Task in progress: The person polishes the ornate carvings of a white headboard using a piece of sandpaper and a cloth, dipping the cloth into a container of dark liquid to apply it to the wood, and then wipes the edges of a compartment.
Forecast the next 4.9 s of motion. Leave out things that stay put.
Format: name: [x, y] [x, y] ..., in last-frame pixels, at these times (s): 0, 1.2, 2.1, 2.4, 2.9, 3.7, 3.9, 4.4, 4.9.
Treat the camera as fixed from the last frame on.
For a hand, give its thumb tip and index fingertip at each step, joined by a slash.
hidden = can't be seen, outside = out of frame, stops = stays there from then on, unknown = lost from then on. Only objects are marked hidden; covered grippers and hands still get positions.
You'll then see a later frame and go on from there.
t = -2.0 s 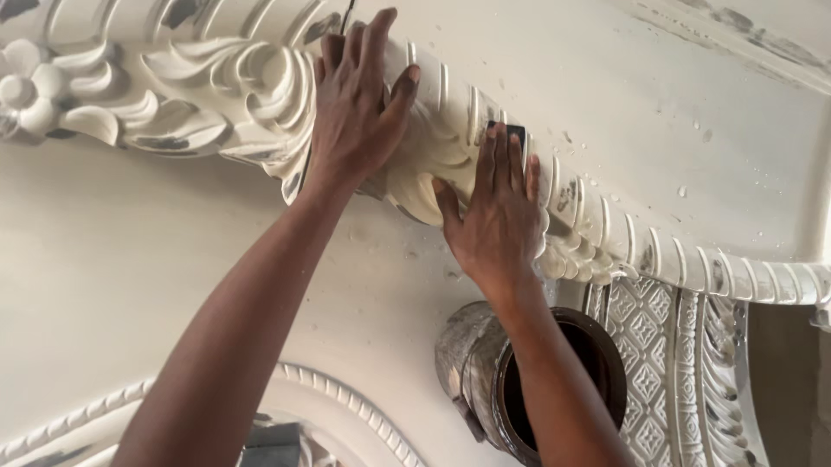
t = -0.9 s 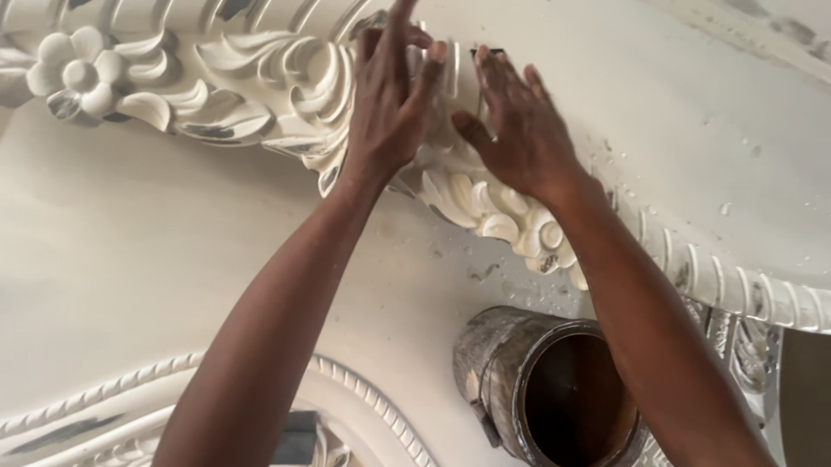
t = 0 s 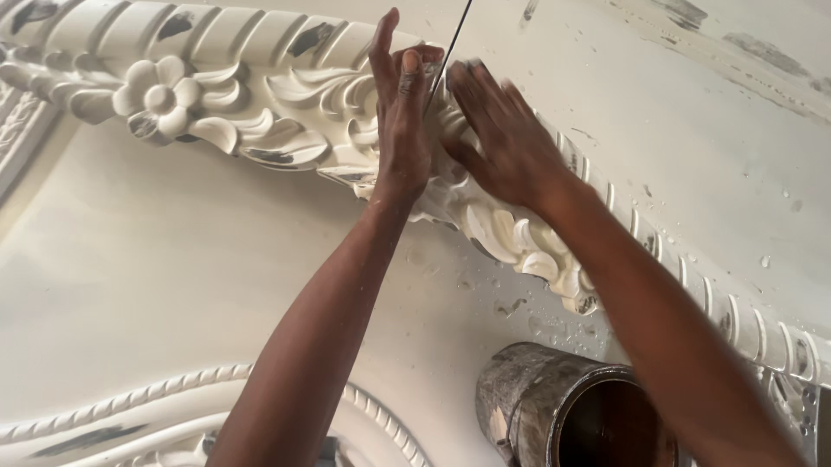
small folded black sandpaper: [467, 67] hidden hidden [453, 73] [459, 75] [467, 75] [463, 14] [471, 76] [465, 41]
left hand: [407, 62]/[391, 13] [396, 108]/[383, 53] [399, 113]/[387, 54] [393, 102]/[380, 43] [391, 103]/[377, 47] [390, 104]/[378, 44] [391, 110]/[382, 51] [393, 103]/[382, 41] [393, 99]/[382, 34]
right hand: [445, 144]/[457, 72] [413, 74]/[445, 23] [406, 80]/[453, 34] [407, 120]/[443, 72] [405, 133]/[449, 83] [428, 130]/[455, 85] [418, 57]/[455, 10] [420, 123]/[458, 67] [414, 97]/[457, 49]

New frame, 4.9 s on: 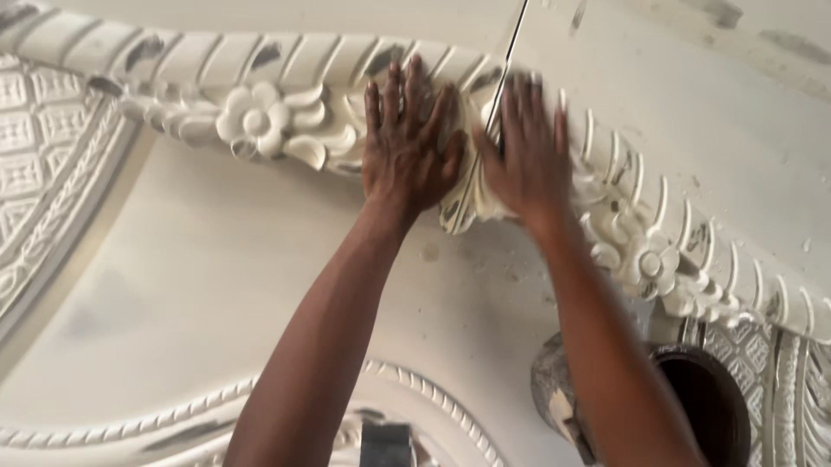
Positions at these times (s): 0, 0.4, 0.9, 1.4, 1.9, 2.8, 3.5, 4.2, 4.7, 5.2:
small folded black sandpaper: [522, 80] [511, 78] [515, 66] [522, 195] [590, 160] [544, 118] [535, 119] [559, 117] [565, 96] [593, 173]
left hand: [458, 133]/[449, 77] [463, 131]/[451, 75] [462, 145]/[452, 90] [458, 142]/[449, 93] [455, 145]/[448, 95] [446, 149]/[444, 96] [437, 144]/[434, 87] stops
right hand: [478, 130]/[511, 86] [483, 106]/[513, 65] [476, 85]/[518, 48] [533, 239]/[540, 196] [569, 191]/[581, 203] [541, 127]/[566, 97] [528, 114]/[534, 114] [554, 117]/[558, 120] [551, 94]/[553, 102] [585, 169]/[588, 172]

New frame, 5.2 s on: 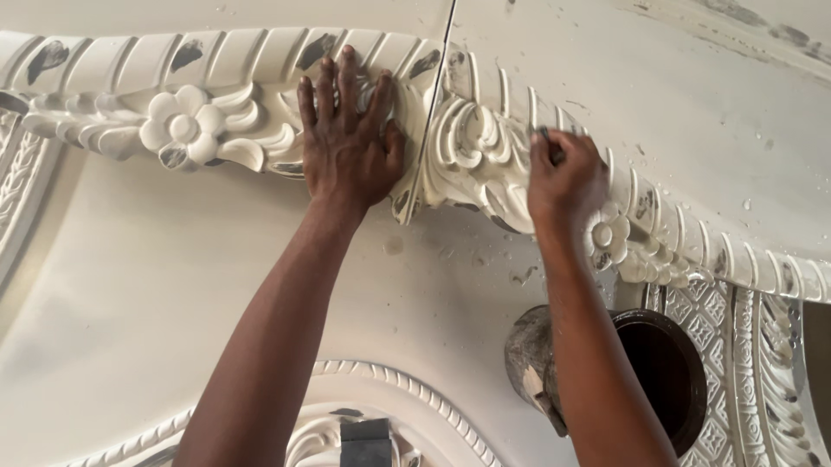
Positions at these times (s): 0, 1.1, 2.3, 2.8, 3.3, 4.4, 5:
small folded black sandpaper: [548, 143] [548, 165] [543, 97] [574, 153] [568, 125] [594, 138] [606, 204]
left hand: [388, 130]/[381, 71] [487, 152]/[487, 104] [486, 152]/[483, 108] [482, 148]/[479, 110] [481, 148]/[479, 109] [480, 148]/[479, 107] [497, 135]/[469, 105]
right hand: [540, 139]/[543, 142] [537, 160]/[542, 160] [535, 101]/[541, 108] [563, 143]/[566, 151] [557, 121]/[557, 132] [584, 134]/[581, 140] [595, 195]/[599, 197]

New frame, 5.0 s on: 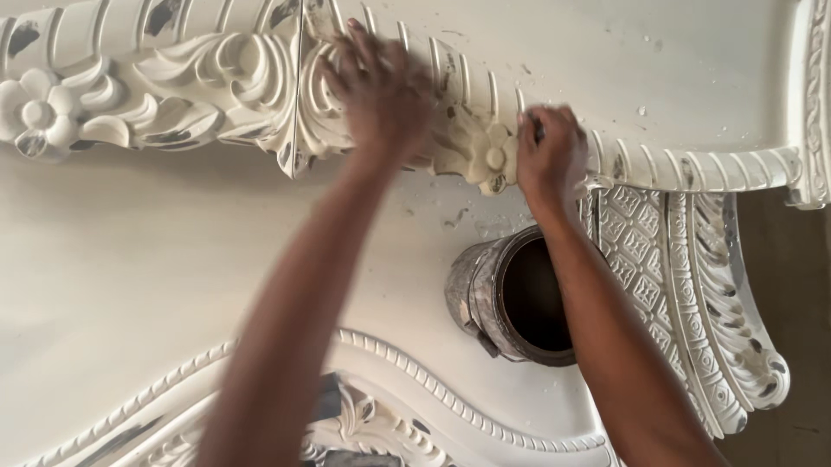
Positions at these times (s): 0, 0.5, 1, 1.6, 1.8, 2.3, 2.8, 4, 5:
small folded black sandpaper: [534, 127] [528, 123] [555, 156] [550, 113] [552, 120] [577, 132] [590, 157] [619, 195] [635, 200]
left hand: [412, 66]/[382, 39] [448, 89]/[402, 41] [438, 91]/[397, 41] [438, 86]/[398, 36] [440, 94]/[397, 41] [432, 82]/[395, 31] [437, 82]/[399, 29] [438, 86]/[401, 32] [431, 83]/[395, 30]
right hand: [522, 120]/[526, 122] [521, 109]/[520, 120] [541, 151]/[545, 151] [542, 99]/[546, 107] [542, 117]/[546, 122] [563, 125]/[569, 124] [569, 156]/[577, 152] [599, 177]/[604, 176] [621, 176]/[623, 175]

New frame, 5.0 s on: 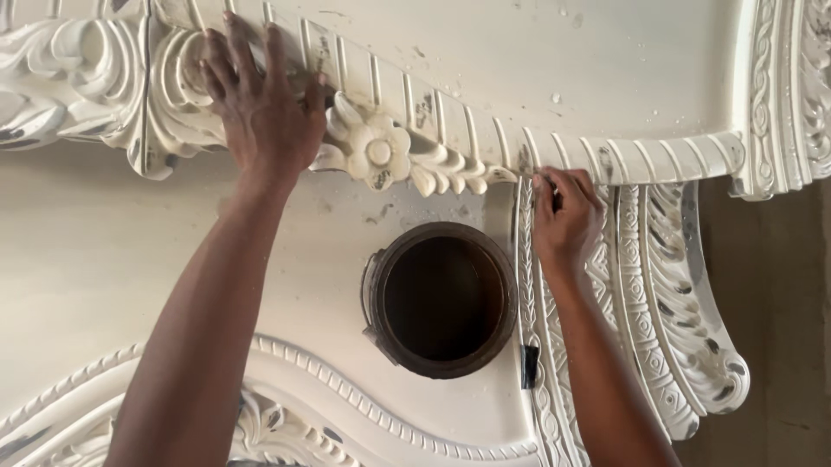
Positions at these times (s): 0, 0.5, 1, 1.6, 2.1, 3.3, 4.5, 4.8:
small folded black sandpaper: [552, 193] [558, 202] [577, 196] [611, 187] [604, 177] [622, 131] [632, 158] [666, 170]
left hand: [316, 78]/[268, 24] [312, 79]/[263, 28] [310, 89]/[265, 42] [306, 92]/[266, 44] [308, 88]/[271, 33] [429, 93]/[402, 58] [565, 140]/[554, 132] [562, 144]/[552, 134]
right hand: [535, 168]/[539, 167] [546, 186]/[549, 186] [564, 172]/[566, 178] [597, 177]/[606, 176] [581, 165]/[591, 171] [607, 135]/[617, 139] [620, 152]/[629, 157] [646, 163]/[654, 163]

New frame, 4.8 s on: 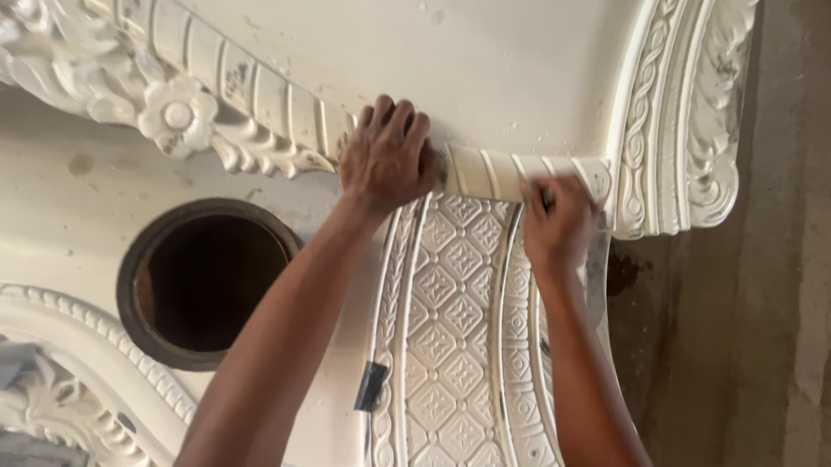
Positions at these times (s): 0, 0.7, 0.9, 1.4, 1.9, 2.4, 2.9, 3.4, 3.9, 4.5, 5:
small folded black sandpaper: [544, 196] [541, 199] [589, 212] [572, 198] [601, 208] [593, 182] [646, 196] [618, 157] [586, 358] [355, 466] outside
left hand: [422, 144]/[415, 133] [423, 150]/[415, 131] [424, 149]/[415, 136] [417, 150]/[410, 139] [411, 145]/[406, 132] [411, 147]/[404, 135] [406, 147]/[401, 137] [412, 147]/[406, 137] [444, 128]/[429, 93] outside/[342, 439] outside
right hand: [524, 184]/[533, 187] [521, 187]/[530, 192] [569, 196]/[578, 200] [557, 185]/[562, 185] [585, 191]/[590, 189] [577, 172]/[584, 170] [616, 188]/[627, 188] [603, 152]/[613, 152] [613, 320]/[589, 331] [372, 445]/[355, 424] outside

